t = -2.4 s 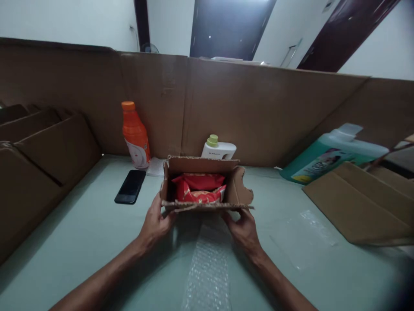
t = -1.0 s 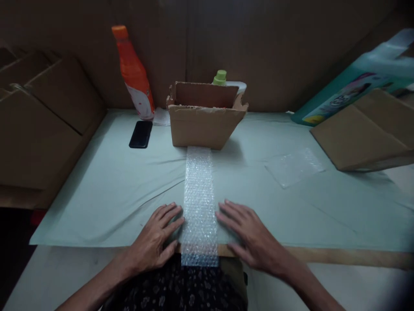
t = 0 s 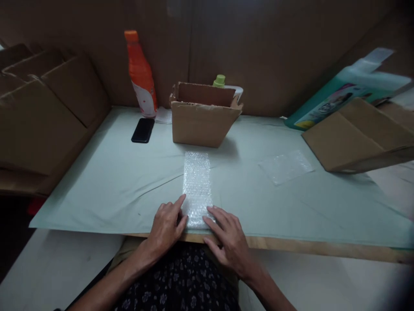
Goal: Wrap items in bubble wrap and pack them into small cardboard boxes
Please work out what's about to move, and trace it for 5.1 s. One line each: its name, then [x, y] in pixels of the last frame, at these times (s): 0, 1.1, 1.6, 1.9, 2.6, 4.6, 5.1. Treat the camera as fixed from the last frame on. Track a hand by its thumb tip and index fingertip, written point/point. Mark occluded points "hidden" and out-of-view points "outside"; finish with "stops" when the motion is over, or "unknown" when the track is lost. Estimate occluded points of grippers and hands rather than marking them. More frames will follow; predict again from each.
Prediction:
small cardboard box with red packets: [204, 117] [204, 117] [204, 117] [204, 117] [204, 117] [190, 138] [150, 135]
long bubble wrap strip: [197, 190] [196, 191] [196, 196] [197, 188] [209, 211] [163, 147] [163, 147]
left hand: [182, 214]/[185, 196] [186, 202]/[189, 192] [186, 200]/[188, 188] [181, 195]/[171, 179] [195, 199]/[198, 174] [176, 167]/[162, 146] [143, 172]/[119, 154]
right hand: [210, 232]/[203, 220] [207, 214]/[205, 202] [206, 213]/[204, 200] [204, 199]/[200, 189] [210, 208]/[209, 207] [220, 151]/[222, 149] [179, 140]/[179, 134]

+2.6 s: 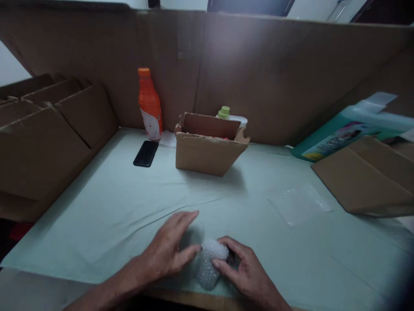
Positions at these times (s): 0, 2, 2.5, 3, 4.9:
small cardboard box with red packets: [208, 147] [192, 173] [154, 166] [94, 156] [108, 126]
small cardboard box with red and white packets: [369, 177] [369, 177] [369, 177] hidden [397, 185]
long bubble wrap strip: [211, 261] [163, 178] [163, 178] [163, 178] hidden
left hand: [195, 245]/[200, 213] [175, 204]/[162, 176] [138, 207]/[115, 183] [103, 191]/[77, 177] unknown
right hand: [212, 258]/[212, 255] [225, 187]/[226, 183] [180, 171]/[181, 164] [120, 148]/[118, 128] outside

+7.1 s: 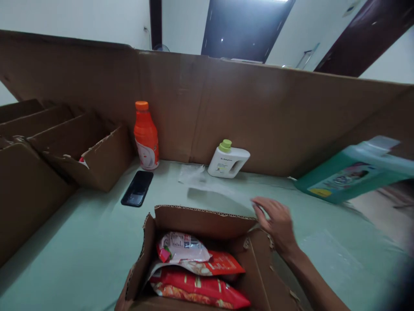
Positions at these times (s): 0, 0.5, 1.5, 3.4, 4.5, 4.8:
long bubble wrap strip: [219, 189] [291, 272] [291, 272] [291, 272] outside outside
right hand: [254, 205]/[248, 202] outside/[290, 300] [241, 251]/[236, 232] unknown

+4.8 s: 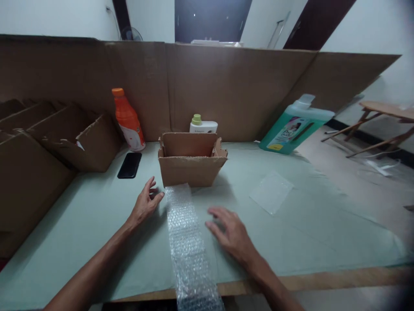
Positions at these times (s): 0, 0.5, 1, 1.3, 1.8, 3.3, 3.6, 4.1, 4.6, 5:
small cardboard box with red and white packets: [190, 162] [187, 149] stops
long bubble wrap strip: [189, 249] [189, 249] [189, 249] [189, 249] [188, 248] [186, 230] [183, 236] [184, 246] [189, 235] [196, 257]
left hand: [164, 191]/[155, 176] [167, 170]/[165, 158] [168, 175]/[162, 159] [168, 179]/[164, 161] [176, 227]/[179, 212] [170, 255]/[173, 236] [170, 265]/[177, 245] [171, 262]/[177, 241] [170, 247]/[165, 226] [184, 269]/[190, 238]
right hand: [205, 219]/[204, 211] [202, 174]/[203, 167] [208, 176]/[209, 165] [204, 172]/[203, 163] [230, 302]/[205, 283] [194, 266]/[188, 255] [193, 261]/[188, 251] [193, 257]/[186, 246] [191, 244]/[187, 233] [195, 262]/[191, 233]

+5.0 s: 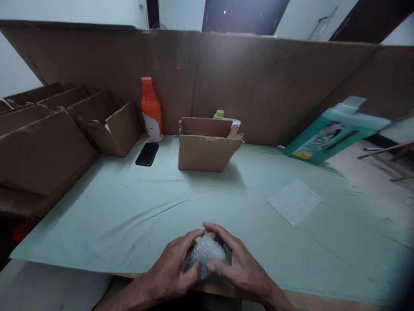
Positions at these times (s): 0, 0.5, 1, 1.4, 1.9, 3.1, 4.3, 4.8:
small cardboard box with red and white packets: [207, 146] [210, 144] [200, 175] [195, 175] [193, 172] [203, 197] [70, 159] [70, 157]
long bubble wrap strip: [207, 253] [231, 227] [271, 176] [222, 171] hidden [88, 142] stops
left hand: [194, 263]/[203, 233] [193, 144]/[198, 138] [177, 190]/[188, 192] [176, 194]/[188, 195] [177, 191]/[187, 195] [179, 229]/[163, 198] [86, 189]/[60, 183] unknown
right hand: [209, 257]/[205, 228] [240, 220]/[237, 216] [281, 165]/[287, 158] [221, 160]/[223, 163] [213, 175]/[215, 179] unknown

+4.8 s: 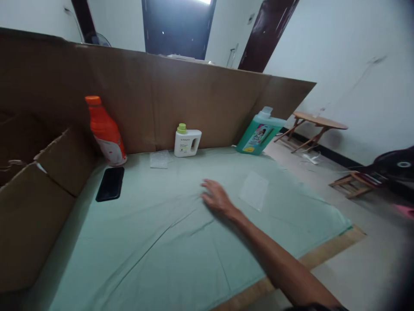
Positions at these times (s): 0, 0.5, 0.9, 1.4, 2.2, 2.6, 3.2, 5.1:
long bubble wrap strip: outside outside outside outside outside outside outside [145, 155]
small clear bubble wrap sheet: [254, 190] [231, 180] [154, 155] [160, 156] [164, 159] stops
right hand: [201, 197]/[199, 191] [229, 169]/[226, 171] [154, 140]/[155, 143] [152, 164]/[153, 160] [147, 186]/[144, 181] [148, 186]/[145, 180] outside unknown

